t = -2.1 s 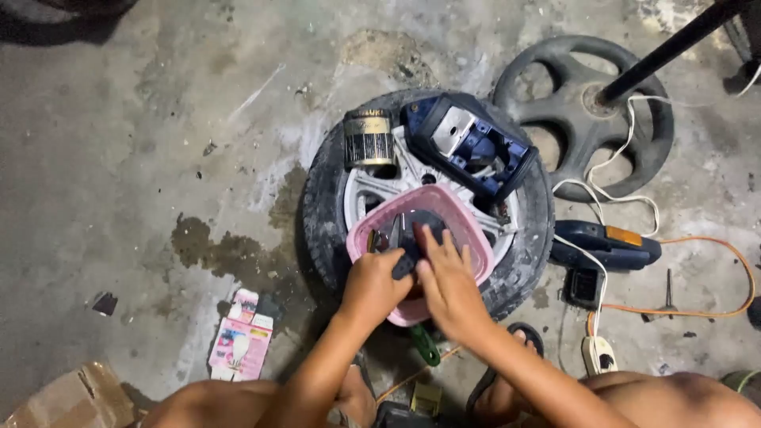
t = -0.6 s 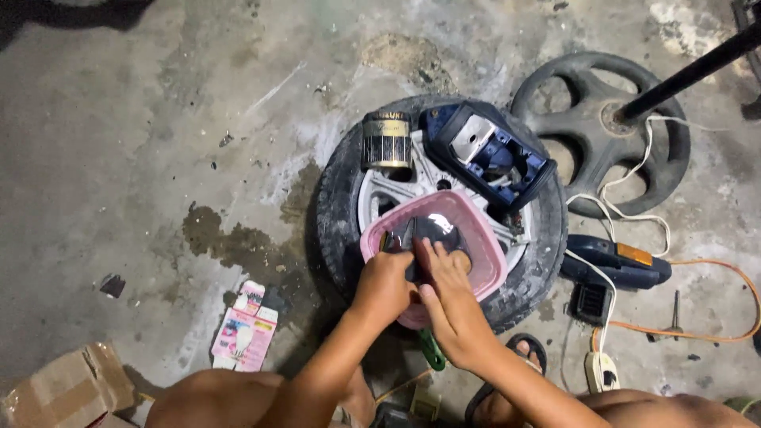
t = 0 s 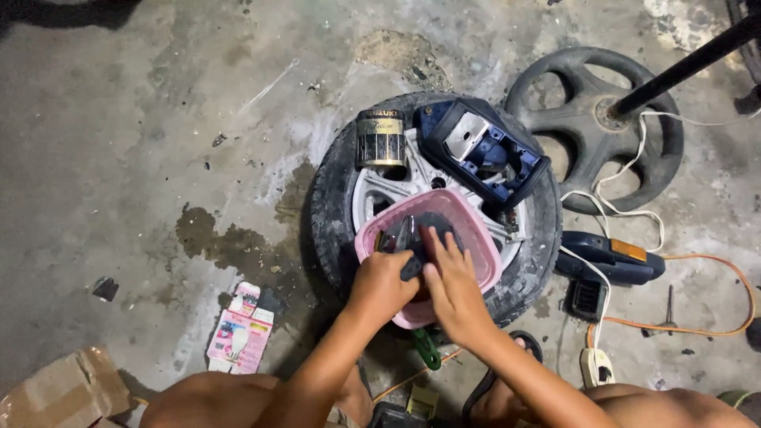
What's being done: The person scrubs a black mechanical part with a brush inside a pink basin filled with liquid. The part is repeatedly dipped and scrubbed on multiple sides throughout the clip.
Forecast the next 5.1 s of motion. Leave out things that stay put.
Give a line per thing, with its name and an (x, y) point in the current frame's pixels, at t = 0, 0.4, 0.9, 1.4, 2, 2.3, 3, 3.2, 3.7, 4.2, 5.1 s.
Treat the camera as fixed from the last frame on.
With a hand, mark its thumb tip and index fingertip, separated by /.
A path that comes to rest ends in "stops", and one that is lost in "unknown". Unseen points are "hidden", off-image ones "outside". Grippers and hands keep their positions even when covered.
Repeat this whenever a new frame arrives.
reddish-brown abrasive pad: (424, 239) (415, 247) (417, 247) (422, 243) (415, 248) (412, 245) (425, 246) (418, 252) (420, 248) (469, 222) (459, 257)
left hand: (416, 274)/(400, 276) (404, 279)/(399, 278) (419, 280)/(402, 276) (416, 278)/(401, 277) (406, 282)/(402, 277) (420, 279)/(399, 275) (421, 278)/(405, 273) (409, 282)/(401, 276) (417, 273)/(408, 275) (396, 277)/(378, 277) (415, 275)/(408, 248)
right hand: (427, 267)/(426, 229) (415, 282)/(418, 237) (423, 278)/(419, 236) (425, 273)/(424, 233) (419, 284)/(415, 240) (423, 279)/(417, 236) (425, 277)/(426, 236) (422, 285)/(420, 243) (426, 282)/(419, 243) (483, 237)/(470, 227) (455, 271)/(453, 263)

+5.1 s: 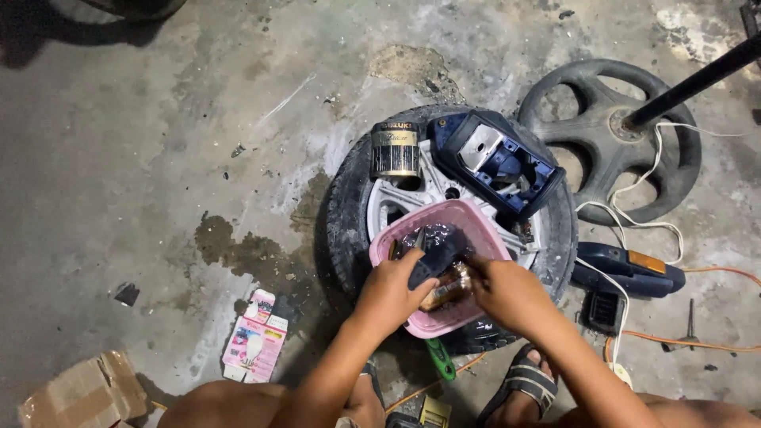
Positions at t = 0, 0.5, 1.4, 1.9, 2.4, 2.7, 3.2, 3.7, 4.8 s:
black plastic cover: (435, 259) (431, 267) (427, 266) stops
reddish-brown abrasive pad: (473, 266) (442, 253) (432, 263) (439, 256) (435, 253) (440, 253) (431, 261) stops
left hand: (430, 284)/(423, 257) (436, 281)/(428, 272) (440, 288)/(424, 284) stops
right hand: (470, 280)/(467, 272) (456, 279)/(439, 250) (455, 298)/(437, 261) (458, 287)/(442, 253) (458, 291)/(442, 257) (455, 287)/(441, 251) (451, 301)/(435, 263) (452, 294)/(434, 263) (449, 295)/(433, 272)

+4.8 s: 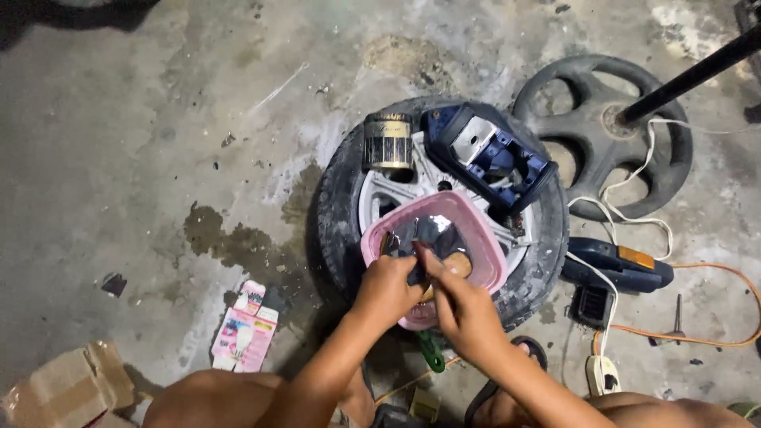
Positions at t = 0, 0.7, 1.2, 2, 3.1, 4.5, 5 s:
black plastic cover: (413, 262) (409, 267) (410, 261) (419, 262) (424, 251) (417, 262) (417, 256)
reddish-brown abrasive pad: (420, 251) (419, 257) (419, 255) (434, 246) (460, 255) (431, 250) (430, 249)
left hand: (418, 278)/(412, 279) (417, 280)/(411, 282) (419, 279)/(404, 280) (430, 277)/(412, 281) (404, 300)/(394, 285) (426, 279)/(412, 276) (428, 279)/(420, 271)
right hand: (438, 289)/(422, 266) (432, 284)/(416, 261) (437, 288)/(423, 258) (443, 277)/(435, 242) (460, 260)/(449, 242) (446, 277)/(433, 260) (442, 275)/(430, 258)

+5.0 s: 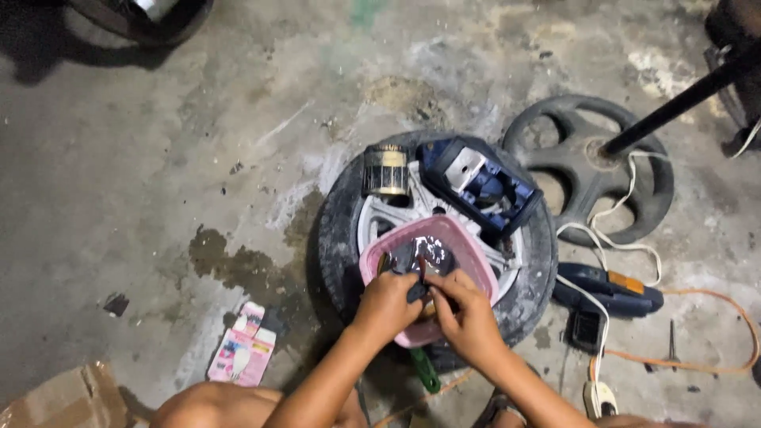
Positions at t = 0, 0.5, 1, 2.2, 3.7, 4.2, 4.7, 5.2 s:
right hand: (434, 293)/(423, 276) (437, 292)/(427, 277) (437, 294)/(428, 281) (434, 297)/(422, 281) (437, 305)/(423, 287) (443, 306)/(424, 283) (432, 304)/(418, 292) (438, 298)/(425, 281)

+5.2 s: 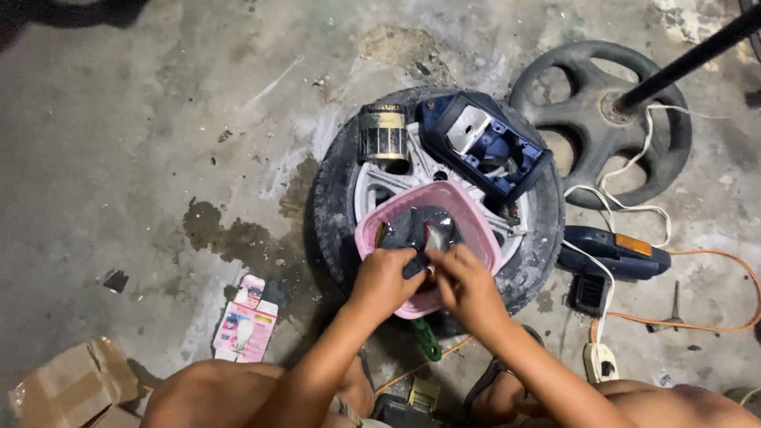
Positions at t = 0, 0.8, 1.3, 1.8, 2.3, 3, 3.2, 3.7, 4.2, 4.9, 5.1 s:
black plastic cover: (410, 244) (409, 250) (423, 255) (419, 247) (413, 241) (407, 249) (407, 250) (409, 242) stops
reddish-brown abrasive pad: (433, 239) (474, 219) (463, 231) (451, 244) (428, 223) (420, 234) (420, 241) (428, 239) (423, 242) (432, 247) (429, 248)
left hand: (423, 268)/(415, 268) (394, 280)/(378, 279) (413, 282)/(403, 265) (425, 268)/(417, 246) (418, 264)/(413, 254) (418, 272)/(405, 269) (415, 273)/(406, 268) (422, 267)/(410, 268) (418, 270)/(415, 262) (423, 274)/(413, 270) (424, 274)/(414, 271)
right hand: (440, 271)/(427, 254) (496, 233)/(487, 229) (445, 272)/(449, 264) (469, 258)/(460, 251) (429, 261)/(424, 229) (425, 276)/(418, 245) (425, 279)/(418, 247) (430, 265)/(423, 266) (425, 277)/(419, 253) (440, 275)/(429, 250) (436, 274)/(424, 254)

